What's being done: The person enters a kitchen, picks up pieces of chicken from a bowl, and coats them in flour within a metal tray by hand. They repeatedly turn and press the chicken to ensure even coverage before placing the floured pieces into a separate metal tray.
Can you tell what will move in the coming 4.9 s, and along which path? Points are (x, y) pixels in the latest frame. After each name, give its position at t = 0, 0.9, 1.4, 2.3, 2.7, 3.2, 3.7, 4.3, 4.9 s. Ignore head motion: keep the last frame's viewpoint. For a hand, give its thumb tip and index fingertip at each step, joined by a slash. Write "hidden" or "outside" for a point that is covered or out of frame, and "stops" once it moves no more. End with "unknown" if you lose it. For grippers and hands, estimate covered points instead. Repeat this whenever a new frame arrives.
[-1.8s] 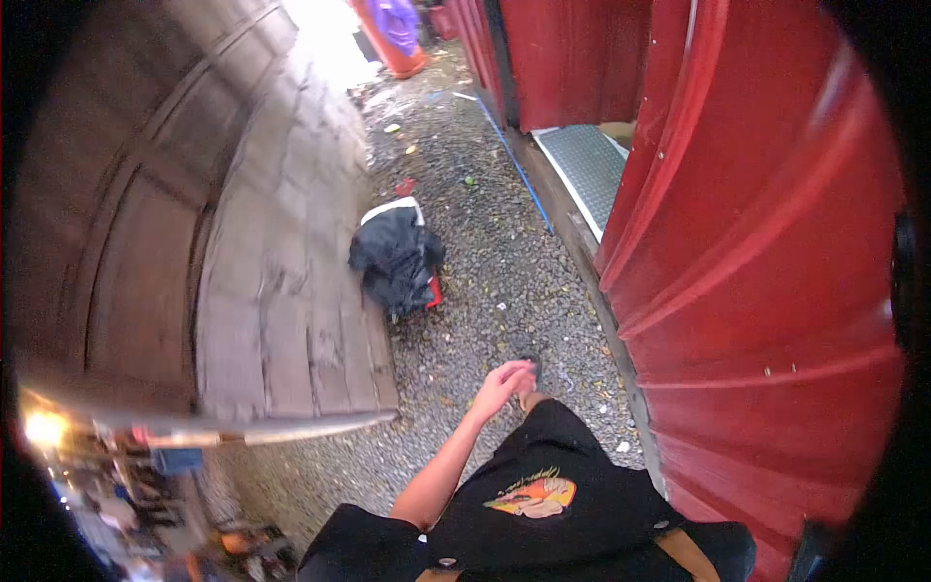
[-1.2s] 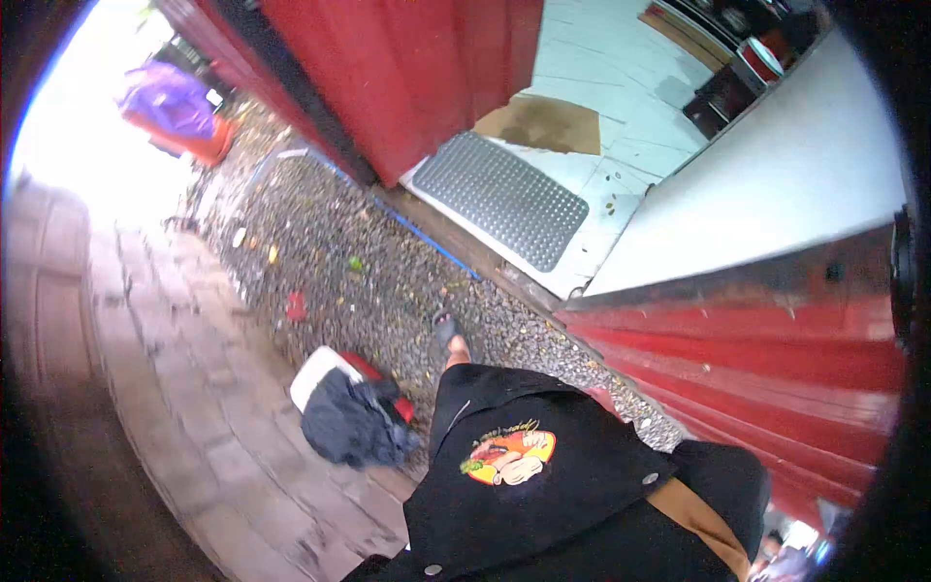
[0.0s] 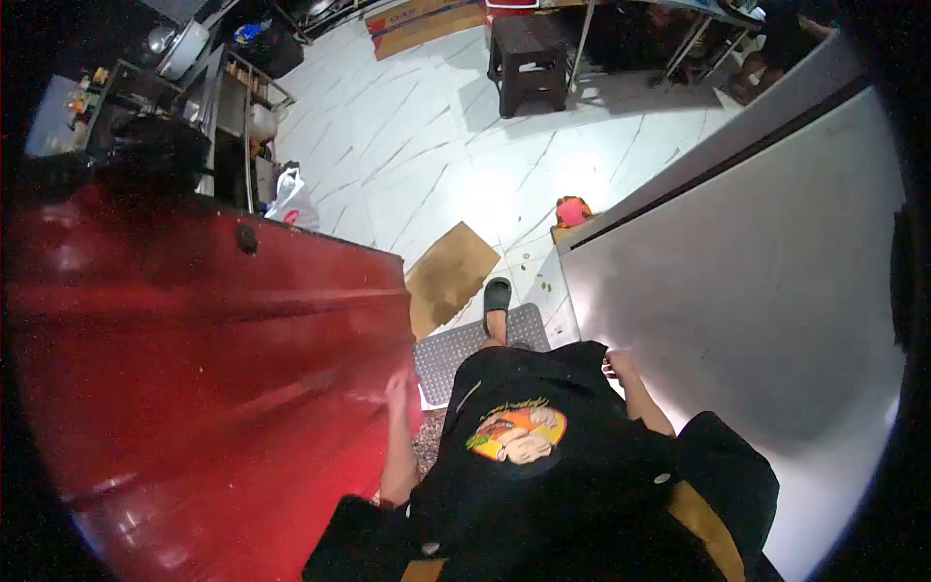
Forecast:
left hand: (404, 368)/(408, 366) (404, 356)/(410, 362) (341, 256)/(348, 260) (380, 62)/(384, 67) (368, 54)/(371, 61) (378, 72)/(383, 73) (340, 149)/(344, 154) (302, 162)/(305, 166) (178, 180)/(177, 182)
right hand: (602, 351)/(600, 354) (612, 311)/(608, 317) (566, 191)/(563, 199) (518, 113)/(520, 123) (483, 105)/(486, 112) (458, 67)/(461, 69) (383, 51)/(382, 45) (330, 58)/(336, 57) (202, 115)/(208, 114)

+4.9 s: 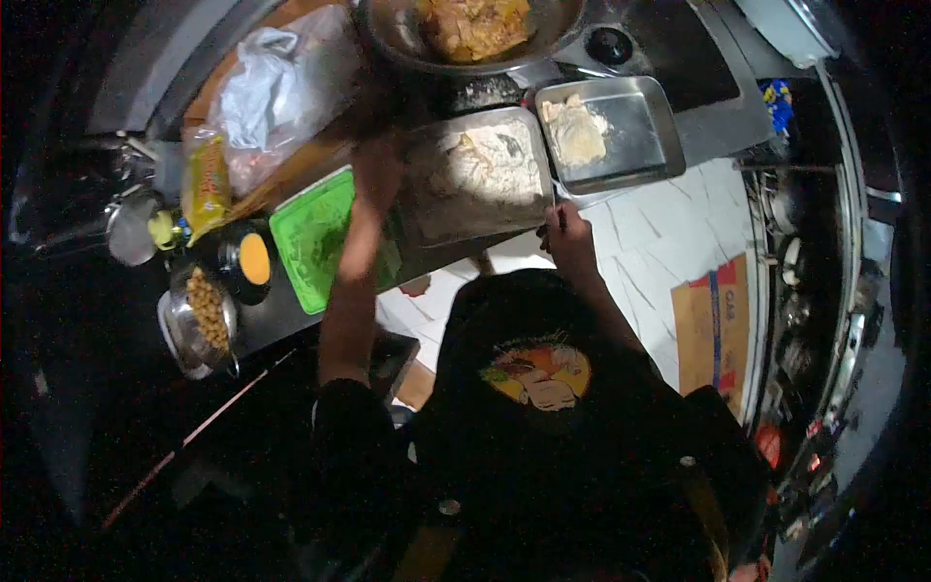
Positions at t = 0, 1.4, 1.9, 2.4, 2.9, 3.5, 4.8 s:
flour-coated chicken piece: hidden (431, 189) (458, 183) (461, 159) (459, 169) (439, 179) (428, 179)
large metal tray of flour: (476, 175) (448, 186) (456, 181) (474, 175) (462, 182) stops
left hand: (395, 146)/(393, 132) (383, 165)/(388, 148) (386, 169)/(388, 148) (401, 163)/(396, 143) (383, 164)/(383, 148) (391, 173)/(392, 144) (388, 166)/(389, 150)
right hand: (548, 206)/(550, 215) (446, 190)/(441, 169) (455, 218)/(461, 204) (439, 200)/(421, 177) (498, 166)/(498, 141) (443, 198)/(440, 187) (424, 206)/(417, 185)

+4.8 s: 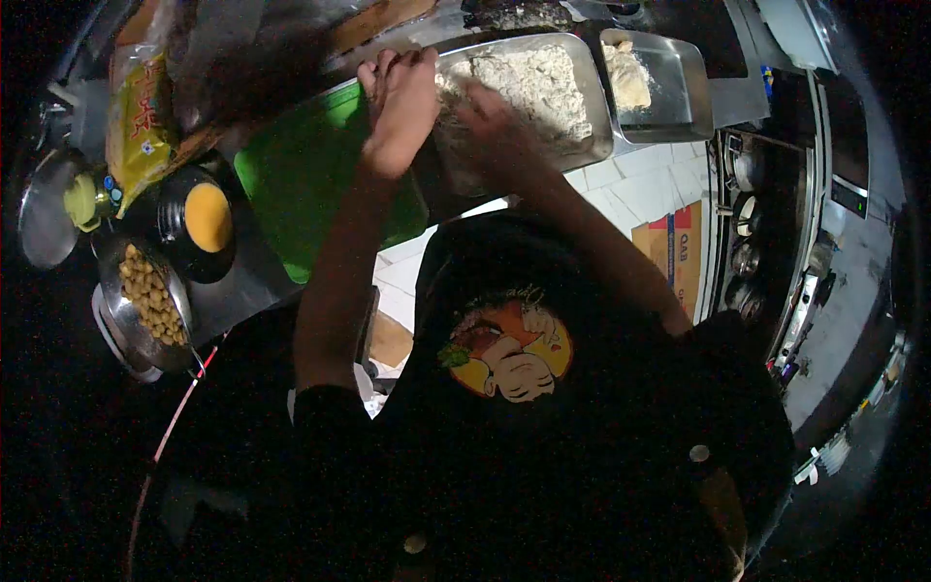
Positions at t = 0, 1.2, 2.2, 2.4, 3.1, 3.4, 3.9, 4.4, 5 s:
flour-coated chicken piece: (465, 102) (486, 101) (482, 101) (480, 103) (481, 102) (481, 102) (481, 102) (481, 107) (479, 122)
left hand: (424, 79)/(428, 59) (420, 86)/(434, 53) (472, 48)/(468, 49) (471, 50)/(471, 52) (469, 51)/(465, 50) (478, 47)/(470, 47) (478, 48)/(467, 49) (466, 56)/(455, 64) (470, 51)/(459, 57)
right hand: (460, 134)/(452, 107) (518, 169)/(512, 139) (482, 153)/(477, 121) (474, 167)/(458, 135) (529, 119)/(523, 80) (516, 104)/(521, 68) (533, 140)/(533, 99) (501, 115)/(501, 92) (530, 135)/(517, 90)

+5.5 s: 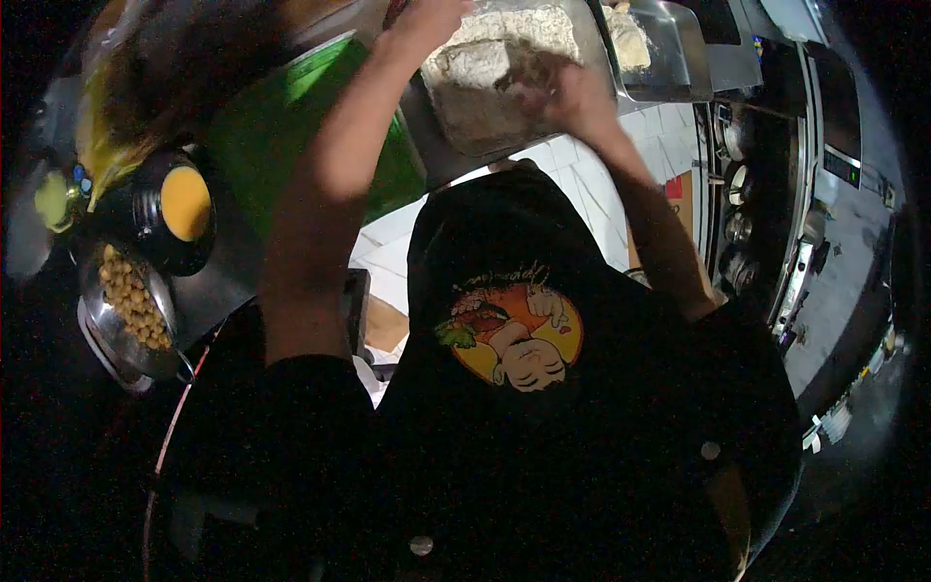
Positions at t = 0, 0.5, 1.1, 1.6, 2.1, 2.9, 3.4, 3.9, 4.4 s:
flour-coated chicken piece: (480, 64) (460, 62) (490, 61) (523, 67) (507, 66) (493, 58) (488, 52) (489, 46) (498, 46)
left hand: (446, 16)/(432, 16) (453, 11)/(452, 20) (469, 14)/(464, 14) (507, 65)/(513, 39) (510, 51)/(500, 42) (496, 34)/(496, 29) (484, 24)/(489, 18) (481, 31)/(473, 30) (486, 27)/(482, 22)
right hand: (532, 91)/(540, 65) (474, 71)/(455, 54) (527, 59)/(520, 33) (567, 60)/(559, 48) (559, 81)/(552, 60) (486, 131)/(459, 102) (544, 68)/(541, 51) (491, 118)/(481, 96) (498, 72)/(496, 37)

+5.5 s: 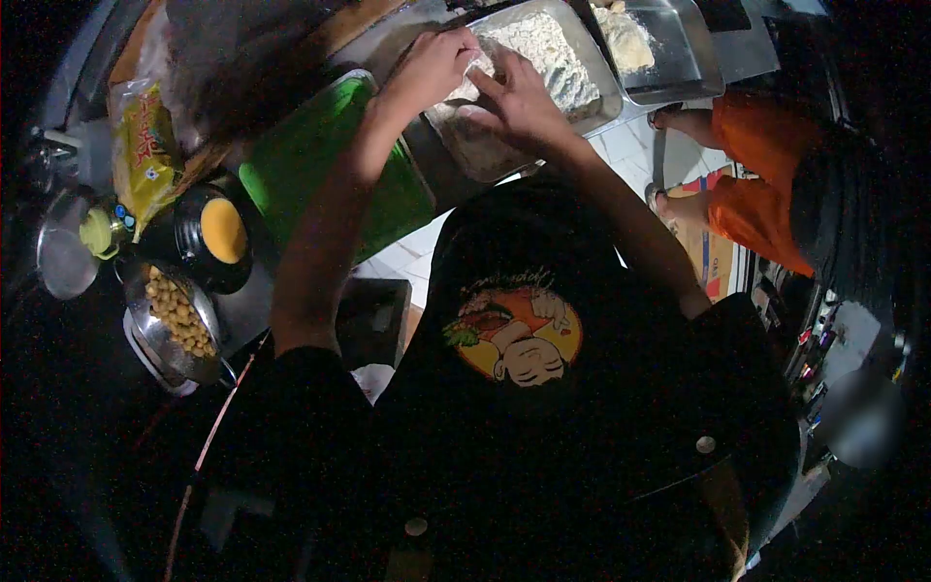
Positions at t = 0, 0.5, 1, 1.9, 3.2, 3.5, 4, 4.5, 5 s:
flour-coated chicken piece: (482, 76) (485, 81) (471, 86) (460, 84) (483, 82) (484, 85) (491, 86) (479, 92) (479, 92)
left hand: (474, 46)/(474, 44) (454, 74)/(462, 66) (434, 79)/(452, 70) (429, 88)/(442, 71) (519, 98)/(492, 91) (502, 98)/(490, 85) (485, 98)/(479, 80) (463, 108)/(458, 94) (460, 106)/(458, 88)
right hand: (469, 105)/(470, 67) (534, 105)/(547, 79) (502, 84)/(497, 60) (486, 91)/(466, 57) (568, 91)/(559, 67) (560, 96)/(556, 71) (554, 88)/(551, 58) (532, 115)/(512, 87) (548, 88)/(546, 62)

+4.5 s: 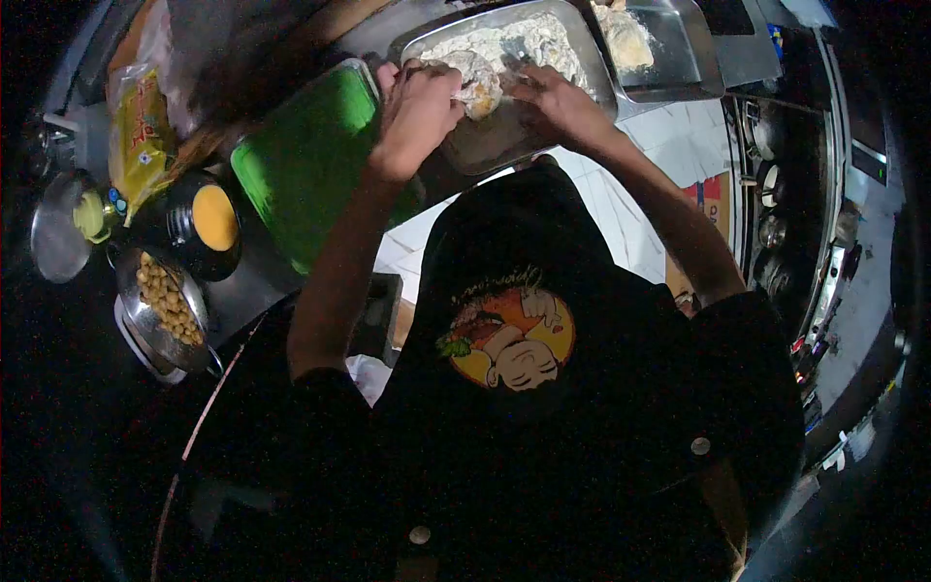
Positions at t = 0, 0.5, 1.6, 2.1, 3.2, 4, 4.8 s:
right hand: (528, 110)/(508, 81) (545, 83)/(544, 57) (508, 95)/(498, 75) (510, 109)/(509, 79) (514, 97)/(508, 73) (503, 89)/(509, 84) (511, 127)/(520, 83)

